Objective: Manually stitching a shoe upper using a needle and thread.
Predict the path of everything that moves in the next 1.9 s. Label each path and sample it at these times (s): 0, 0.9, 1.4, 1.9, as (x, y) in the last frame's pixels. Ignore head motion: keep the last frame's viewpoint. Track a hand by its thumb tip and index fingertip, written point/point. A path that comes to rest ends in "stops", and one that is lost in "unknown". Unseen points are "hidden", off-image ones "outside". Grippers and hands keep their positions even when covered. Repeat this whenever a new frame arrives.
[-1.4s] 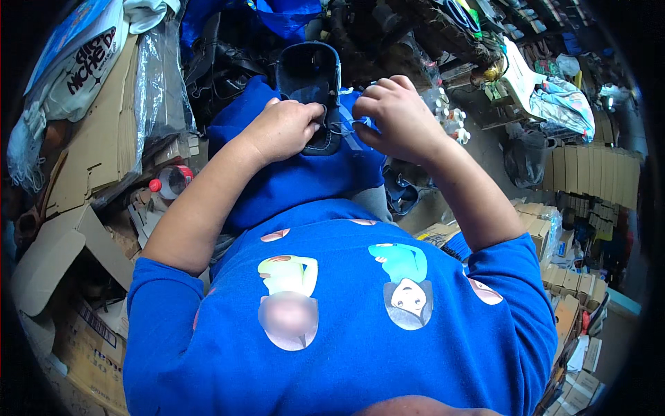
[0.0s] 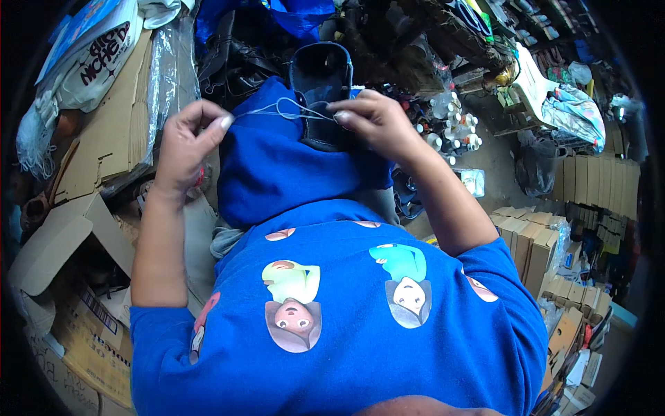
needle with white thread: (291, 109) (343, 121) (353, 121) (345, 125)
left hand: (224, 123)/(225, 124) (292, 120)/(298, 90) (339, 119)/(334, 103) (333, 125)/(344, 117)
right hand: (340, 116)/(332, 110) (428, 120)/(420, 106) (369, 117)/(361, 112) (364, 132)/(354, 126)

